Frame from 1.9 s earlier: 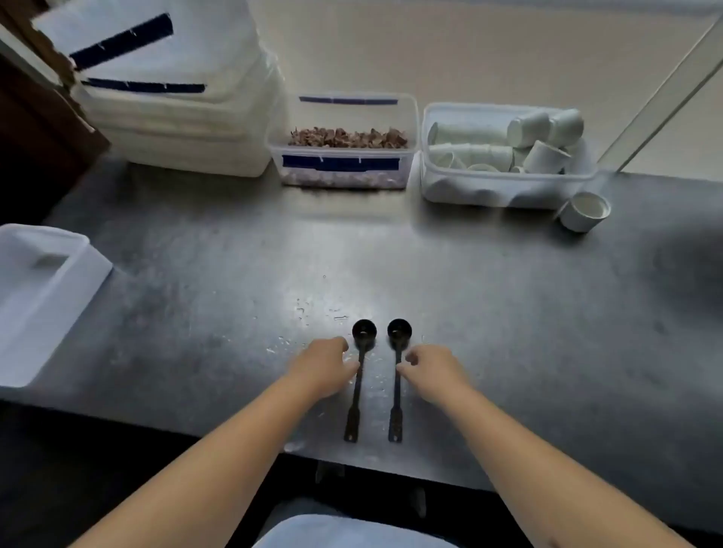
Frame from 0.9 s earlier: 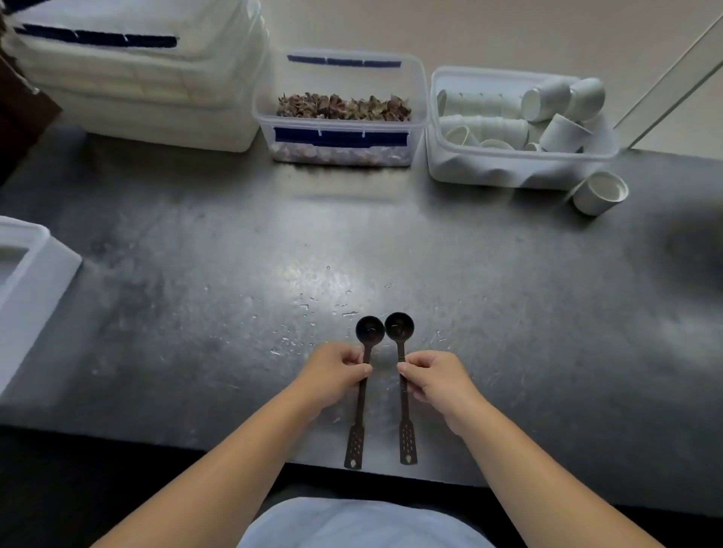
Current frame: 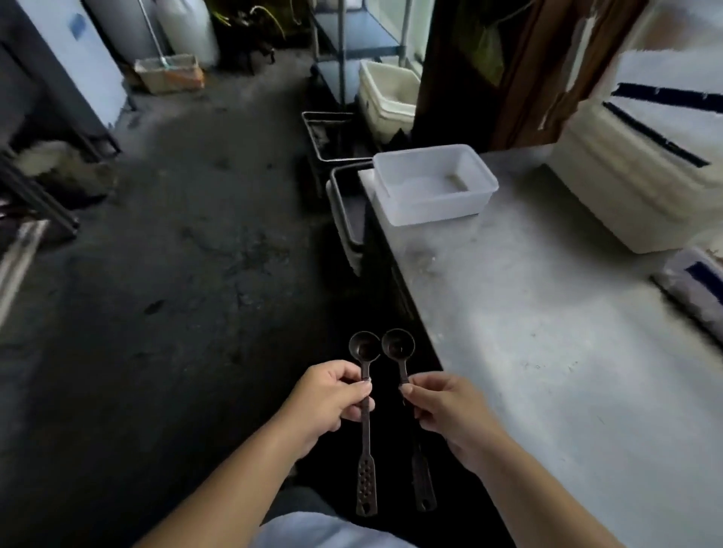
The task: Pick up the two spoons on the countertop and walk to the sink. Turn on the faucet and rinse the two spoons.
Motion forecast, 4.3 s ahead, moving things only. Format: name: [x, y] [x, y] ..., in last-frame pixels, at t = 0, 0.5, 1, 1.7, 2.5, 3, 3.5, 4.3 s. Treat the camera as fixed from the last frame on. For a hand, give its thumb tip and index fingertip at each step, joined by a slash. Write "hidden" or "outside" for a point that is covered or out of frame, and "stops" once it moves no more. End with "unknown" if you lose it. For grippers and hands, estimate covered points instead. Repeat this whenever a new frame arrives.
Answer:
dark long-handled measuring spoon: [366, 420] [85, 345] outside outside outside outside outside outside
dark long-handled measuring spoon: [411, 419] [145, 322] outside outside outside outside outside outside
left hand: [369, 384]/[372, 387] [112, 323]/[117, 323] outside outside outside outside outside outside
right hand: [398, 390]/[399, 402] [155, 316]/[154, 322] outside outside outside outside outside outside

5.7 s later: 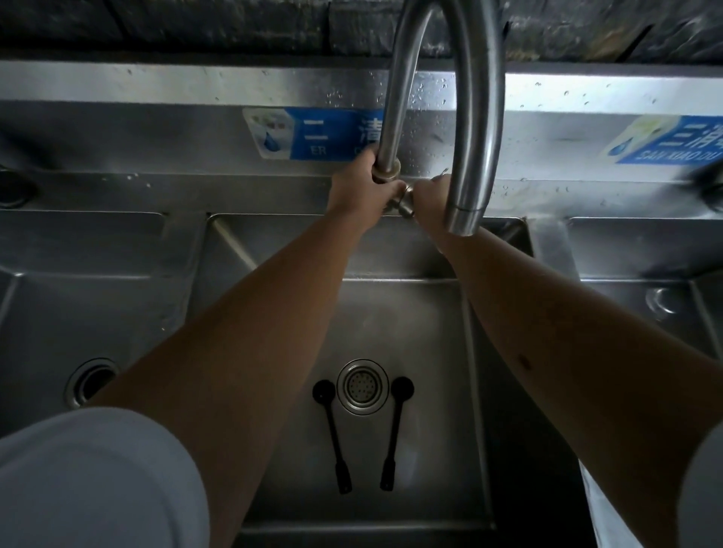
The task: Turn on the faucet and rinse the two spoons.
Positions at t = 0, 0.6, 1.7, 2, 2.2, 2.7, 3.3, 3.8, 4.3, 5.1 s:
dark long-handled measuring spoon: [394, 433] [394, 433] [404, 475] [416, 477] [422, 475] [416, 420] [421, 323] [424, 461] [424, 486] [417, 311]
left hand: [402, 182]/[391, 165] [385, 346]/[380, 334] [392, 413]/[401, 406] [413, 417]/[416, 419] [408, 415]/[418, 412] [419, 385]/[430, 387] [420, 284]/[437, 271] [416, 418]/[435, 421] [416, 445]/[425, 445] [415, 284]/[424, 271]
right hand: [427, 186]/[425, 193] [384, 342]/[384, 347] [392, 458]/[384, 460] [403, 461]/[396, 466] [408, 456]/[401, 460] [410, 398]/[398, 398] [413, 306]/[398, 313] [414, 442]/[402, 435] [415, 467]/[398, 473] [410, 303]/[390, 305]

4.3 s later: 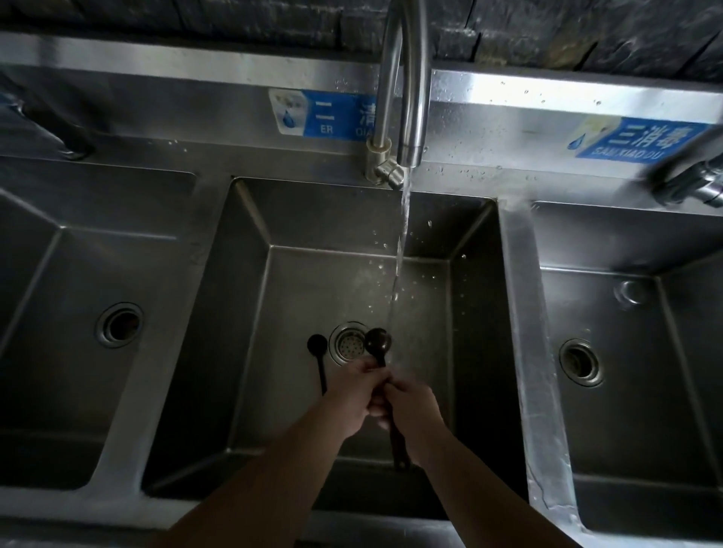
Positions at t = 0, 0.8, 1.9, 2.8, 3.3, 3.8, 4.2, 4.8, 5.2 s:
dark long-handled measuring spoon: [390, 399] [390, 245] [395, 406] [572, 398] [614, 424] [565, 433] [578, 416] stops
left hand: [387, 373]/[395, 373] [392, 231]/[399, 220] [402, 387]/[408, 382] [571, 375]/[570, 364] [610, 417]/[615, 416] [573, 429]/[570, 424] [611, 392]/[592, 378] [455, 340]/[431, 308] [348, 349]/[342, 342]
right hand: [385, 388]/[370, 390] [386, 244]/[370, 244] [390, 402]/[376, 396] [570, 392]/[564, 390] [618, 428]/[624, 429] [566, 426]/[570, 430] [608, 401]/[604, 401] [454, 357]/[468, 315] [350, 355]/[355, 333]

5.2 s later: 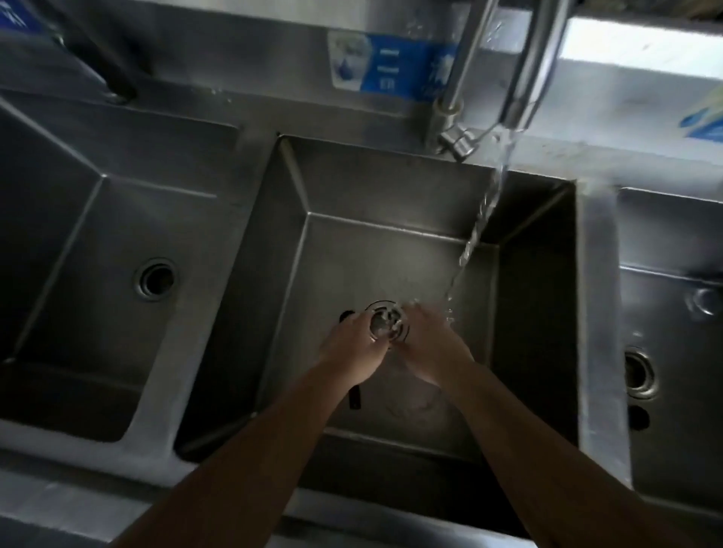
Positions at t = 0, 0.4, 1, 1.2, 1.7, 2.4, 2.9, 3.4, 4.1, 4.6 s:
dark long-handled measuring spoon: [351, 367] [352, 359] [375, 375] [398, 385] [417, 398] [425, 367] [447, 279] [437, 297] [425, 389] [438, 319]
left hand: [388, 333]/[380, 324] [353, 343]/[344, 341] [377, 348]/[374, 350] [403, 347]/[408, 329] [420, 348]/[417, 348] [428, 346]/[444, 347] [449, 261]/[469, 256] [444, 271]/[459, 270] [423, 370]/[437, 373] [440, 306]/[456, 302]
right hand: [389, 340]/[395, 317] [356, 355]/[361, 358] [372, 369]/[366, 367] [397, 372]/[389, 368] [412, 385]/[406, 388] [425, 354]/[415, 343] [444, 272]/[436, 261] [432, 289]/[426, 281] [427, 379]/[411, 375] [439, 313]/[428, 306]

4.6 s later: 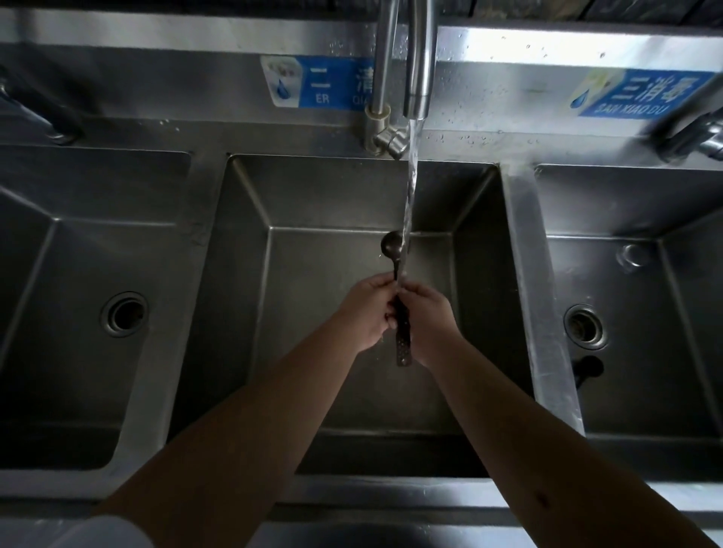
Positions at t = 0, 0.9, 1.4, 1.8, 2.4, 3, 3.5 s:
dark long-handled measuring spoon: [399, 299] [402, 312] [405, 365] [417, 368] [485, 358] [667, 346] [596, 358]
left hand: [398, 287]/[411, 281] [409, 289]/[411, 288] [395, 336]/[405, 338] [402, 314]/[406, 311] [468, 343]/[481, 344] [623, 335]/[624, 332] [576, 355]/[572, 352]
right hand: [399, 294]/[388, 289] [402, 296]/[381, 299] [403, 351]/[386, 353] [404, 365]/[393, 364] [466, 364]/[458, 358] [625, 344]/[619, 334] [576, 358]/[571, 359]

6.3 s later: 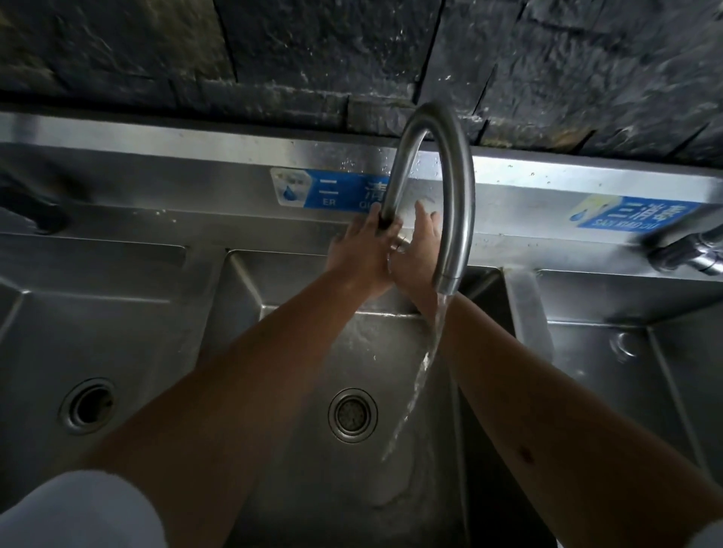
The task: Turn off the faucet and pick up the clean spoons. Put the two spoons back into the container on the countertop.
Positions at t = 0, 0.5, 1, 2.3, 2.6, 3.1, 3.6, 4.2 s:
dark long-handled measuring spoon: hidden hidden [587, 472] [587, 472] [587, 472] [570, 475] [677, 490] outside
dark long-handled measuring spoon: [602, 510] [602, 510] [602, 510] [602, 510] [602, 510] [591, 497] outside outside
left hand: [397, 268]/[401, 214] [392, 279]/[399, 212] [404, 370]/[397, 304] [655, 517]/[635, 463] [601, 494]/[576, 479] [566, 466]/[555, 463] [664, 461]/[669, 470] [680, 518]/[703, 533]

